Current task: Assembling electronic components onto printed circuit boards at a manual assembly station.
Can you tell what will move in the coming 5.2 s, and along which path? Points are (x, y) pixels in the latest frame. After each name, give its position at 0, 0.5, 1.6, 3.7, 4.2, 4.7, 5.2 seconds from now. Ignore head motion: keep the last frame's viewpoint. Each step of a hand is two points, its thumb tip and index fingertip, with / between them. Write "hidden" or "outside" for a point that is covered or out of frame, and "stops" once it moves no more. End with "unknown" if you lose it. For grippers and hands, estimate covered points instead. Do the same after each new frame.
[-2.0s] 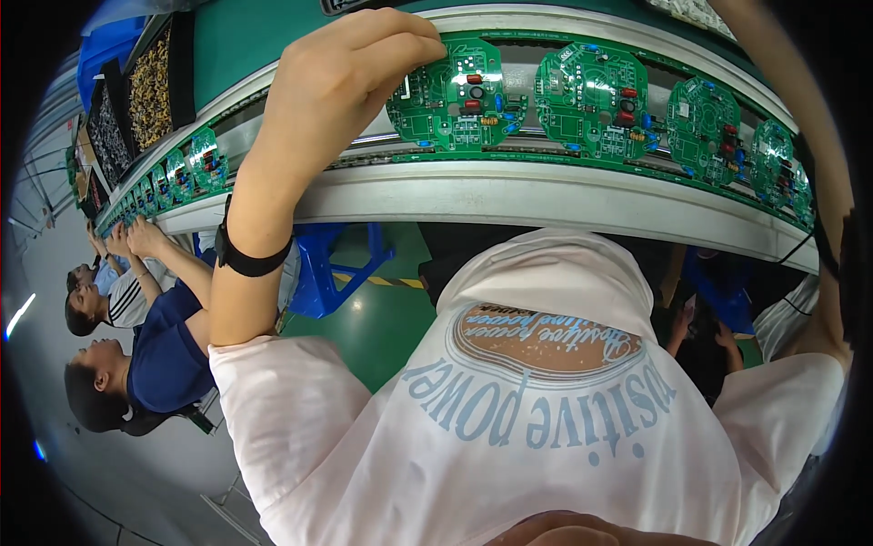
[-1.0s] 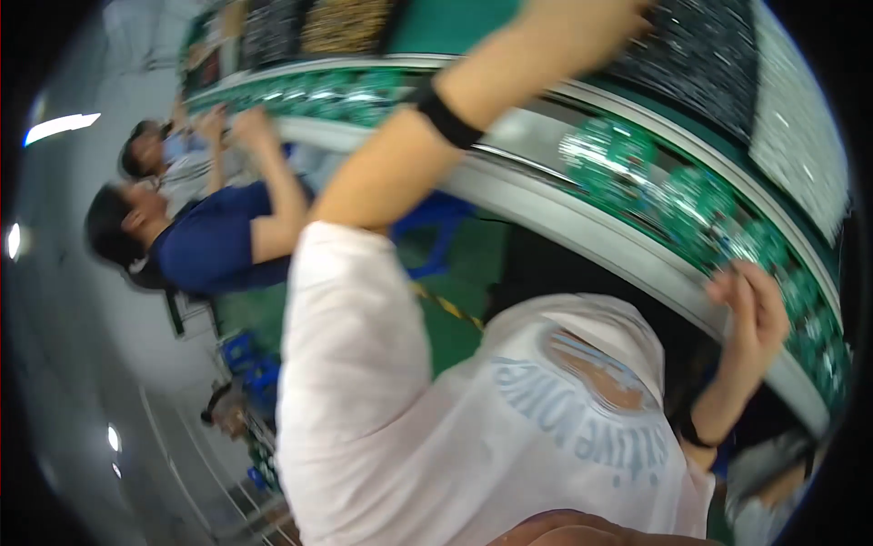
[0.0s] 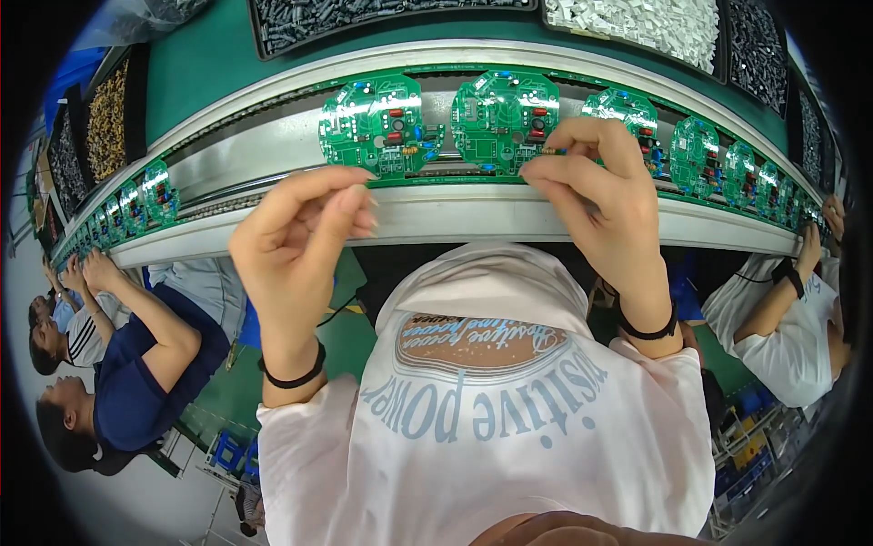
left hand: (349, 190)/(348, 165) (367, 188)/(378, 165) (346, 184)/(350, 168) (387, 179)/(385, 164) outside outside outside

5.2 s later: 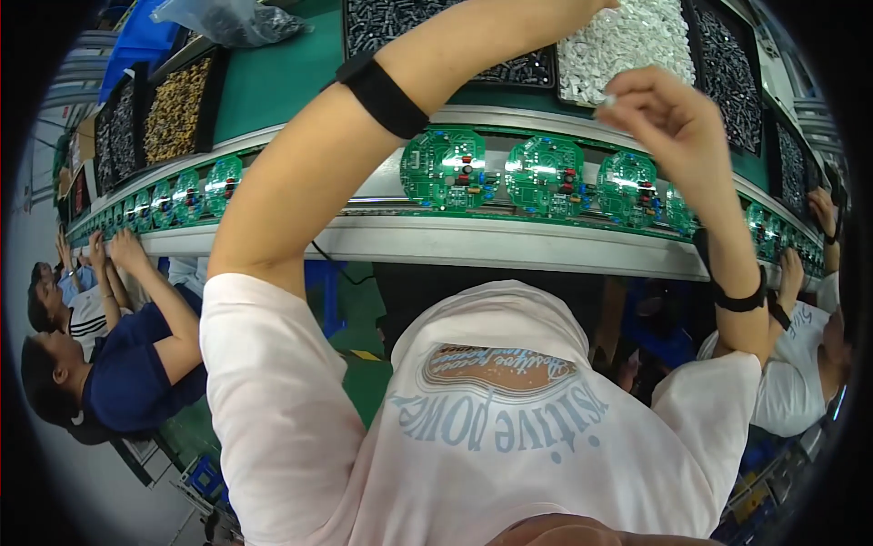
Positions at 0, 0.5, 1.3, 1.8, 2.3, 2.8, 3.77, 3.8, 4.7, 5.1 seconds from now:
small white plastic connector: (608, 101) (523, 165) (526, 166) (542, 157) (582, 163) (628, 210) (529, 165) stops
small white plastic connector: hidden (547, 45) (404, 153) (408, 166) (413, 160) (420, 162) stops
left hand: (611, 0)/outside (524, 46)/(538, 45) (396, 162)/(404, 140) (402, 173)/(406, 153) (408, 165)/(411, 155) stops
right hand: (612, 110)/(602, 98) (533, 171)/(530, 157) (537, 171)/(534, 159) (555, 164)/(544, 150) (588, 170)/(573, 156) (635, 215)/(621, 198) (534, 172)/(535, 158) stops

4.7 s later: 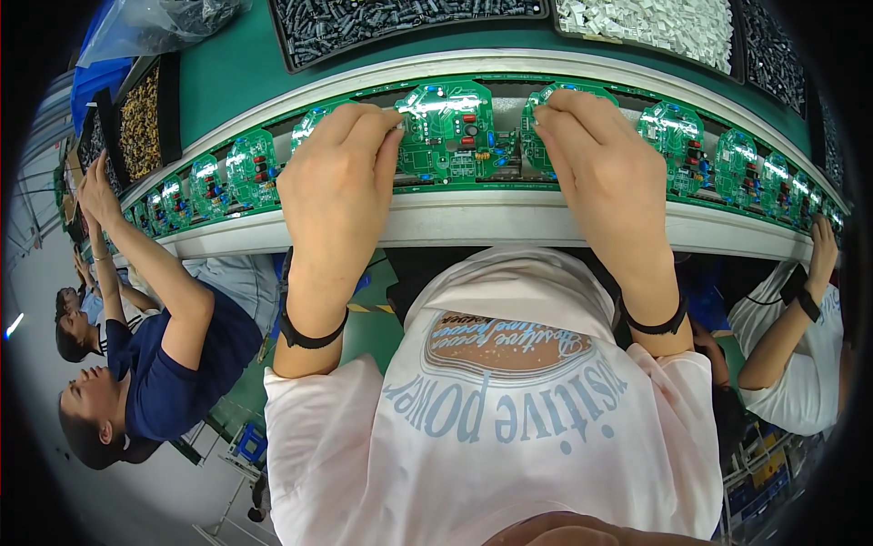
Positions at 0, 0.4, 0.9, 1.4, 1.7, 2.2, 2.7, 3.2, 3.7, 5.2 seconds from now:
small white plastic connector: (535, 121) (540, 120) (566, 122) stops
small black capacitor: hidden hidden hidden hidden hidden (777, 67) (686, 117) (639, 128) (624, 134) (624, 134)
small black capacitor: hidden hidden hidden hidden hidden hidden hidden (537, 46) (477, 138) (469, 135)
right hand: (547, 129)/(543, 118) (549, 127)/(548, 112) (776, 106)/(775, 87) unknown

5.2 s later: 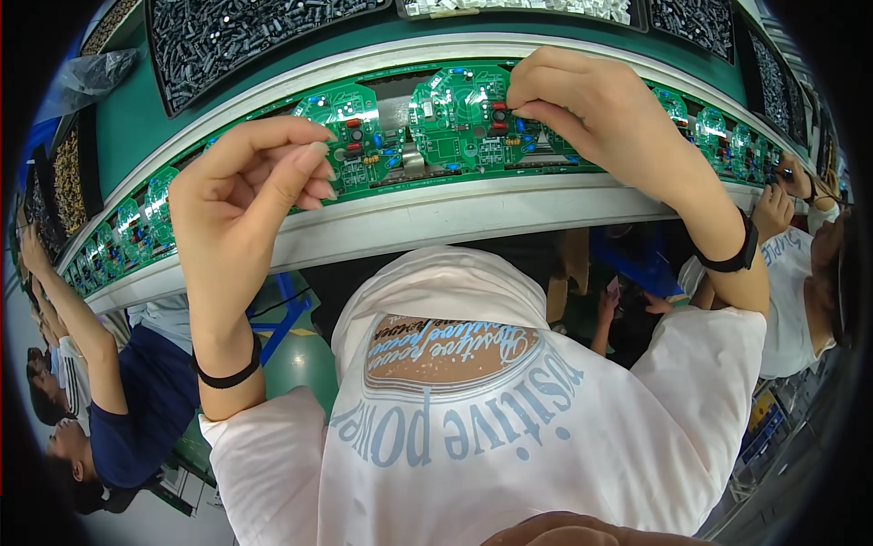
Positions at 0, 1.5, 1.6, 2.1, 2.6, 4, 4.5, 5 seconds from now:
small black capacitor: (511, 111) (518, 117) (517, 117) (524, 115) (530, 121) hidden hidden hidden
small black capacitor: (327, 145) (352, 122) (352, 120) (357, 115) (353, 105) (389, 123) stops
left hand: (310, 155)/(320, 132) (329, 127)/(343, 103) (332, 124)/(344, 102) (333, 123)/(348, 99) (321, 118)/(335, 87) (375, 119)/(383, 106) (381, 119)/(389, 106) (368, 124)/(380, 109)
right hand: (530, 111)/(527, 98) (548, 124)/(535, 106) (548, 124)/(534, 107) (542, 116)/(534, 99) (552, 127)/(540, 113) (574, 174)/(571, 160) (573, 166)/(569, 155) (563, 163)/(566, 146)

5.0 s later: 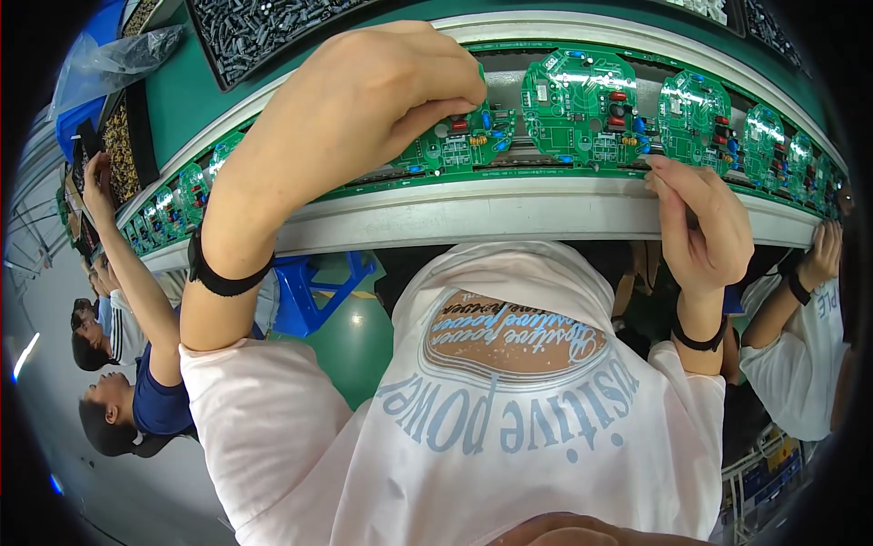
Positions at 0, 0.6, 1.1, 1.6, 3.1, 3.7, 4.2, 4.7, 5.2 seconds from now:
left hand: (450, 104)/(463, 90) (443, 107)/(470, 90) (446, 112)/(484, 93) (439, 114)/(480, 91) (467, 111)/(487, 92) unknown
right hand: (653, 170)/(660, 154) (668, 170)/(666, 157) (669, 172)/(667, 158) (669, 176)/(667, 162) (663, 158)/(671, 143) (666, 166)/(667, 155) outside outside outside

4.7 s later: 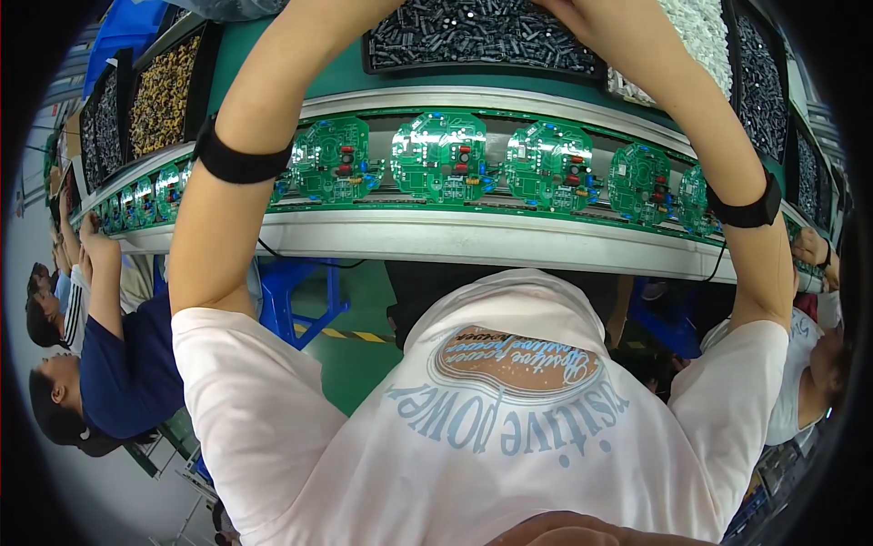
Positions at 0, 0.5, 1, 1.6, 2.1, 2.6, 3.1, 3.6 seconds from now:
small black capacitor: hidden (533, 74) (527, 102) (512, 105) (502, 119) (488, 114) (488, 115) hidden
small black capacitor: hidden (422, 40) (392, 96) (352, 95) (352, 95) (353, 96) stops
left hand: outside (393, 58)/(418, 57) (370, 97)/(397, 79) (326, 108)/(348, 82) (327, 106)/(349, 84) (334, 101)/(349, 91) (335, 98)/(342, 97) (355, 93)/(370, 90)
right hand: (544, 0)/outside (555, 67)/(538, 56) (539, 96)/(518, 93) (530, 100)/(513, 91) (514, 113)/(503, 105) (506, 114)/(494, 103) (507, 112)/(491, 105) (514, 116)/(483, 107)

